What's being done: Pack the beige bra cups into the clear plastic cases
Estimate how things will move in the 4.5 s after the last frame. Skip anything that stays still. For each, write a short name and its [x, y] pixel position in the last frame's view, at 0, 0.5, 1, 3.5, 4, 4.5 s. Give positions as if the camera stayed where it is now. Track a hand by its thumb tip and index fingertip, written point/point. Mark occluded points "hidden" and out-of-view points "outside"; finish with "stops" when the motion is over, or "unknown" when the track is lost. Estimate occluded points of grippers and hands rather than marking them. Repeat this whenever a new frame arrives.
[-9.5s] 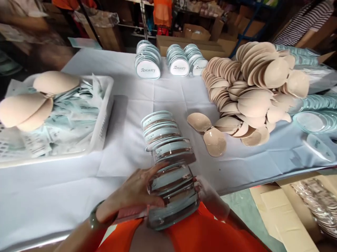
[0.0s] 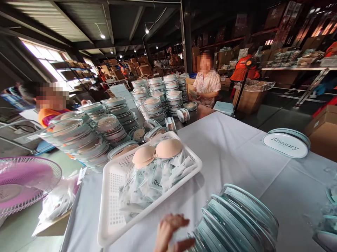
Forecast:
stack of clear plastic cases: [329, 228] outside outside outside stops
left hand: [186, 239]/[189, 232] [168, 207]/[168, 194] unknown

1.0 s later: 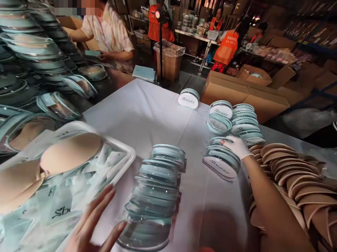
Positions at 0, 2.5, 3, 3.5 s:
stack of clear plastic cases: [222, 158] outside stops

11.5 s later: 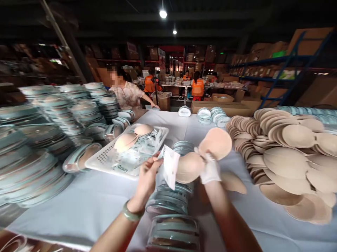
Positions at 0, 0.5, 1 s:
beige bra cup pair: [203, 155] [170, 175] [183, 203]
left hand: [161, 157]/[156, 162] [167, 167]/[161, 154] [160, 198]/[162, 187]
right hand: [197, 146]/[192, 149] [185, 179]/[181, 168] [181, 200]/[180, 203]

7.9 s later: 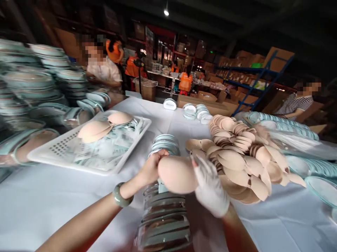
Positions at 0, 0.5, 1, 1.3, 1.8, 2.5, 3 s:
beige bra cup pair: [178, 174] [177, 164] [177, 158] [170, 162] hidden hidden hidden
left hand: [174, 169]/[170, 163] [154, 145]/[153, 141] [161, 160]/[159, 153] [162, 161]/[161, 152] [162, 164]/[162, 155] [132, 148]/[130, 141] [129, 134]/[120, 133]

